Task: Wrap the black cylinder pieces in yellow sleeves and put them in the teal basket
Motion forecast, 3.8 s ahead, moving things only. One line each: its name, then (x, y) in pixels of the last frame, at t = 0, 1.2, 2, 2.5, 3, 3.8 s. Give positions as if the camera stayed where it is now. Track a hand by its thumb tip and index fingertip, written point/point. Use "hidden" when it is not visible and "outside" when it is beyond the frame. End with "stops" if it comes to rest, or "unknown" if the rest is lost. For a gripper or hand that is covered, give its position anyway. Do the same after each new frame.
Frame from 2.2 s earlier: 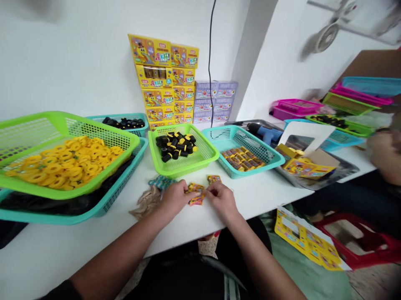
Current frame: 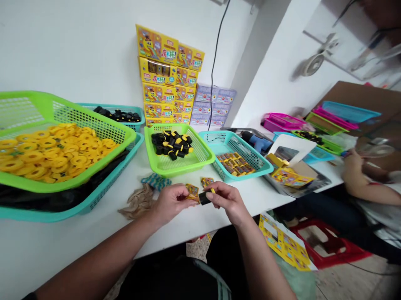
yellow printed sleeve: (192, 193) (194, 201) (196, 209) (196, 209) (196, 205) (197, 199)
black cylinder with yellow cap: (206, 197) (200, 213) (208, 206) (205, 207) (204, 201) (202, 202)
left hand: (197, 200)/(187, 204) (198, 198)/(191, 205) (199, 214)/(191, 213) (201, 215)/(198, 212) (203, 211)/(199, 207) (196, 198)/(198, 199)
right hand: (206, 194)/(206, 192) (197, 208)/(199, 200) (208, 200)/(208, 200) (202, 200)/(205, 201) (197, 201)/(200, 200) (192, 207)/(189, 191)

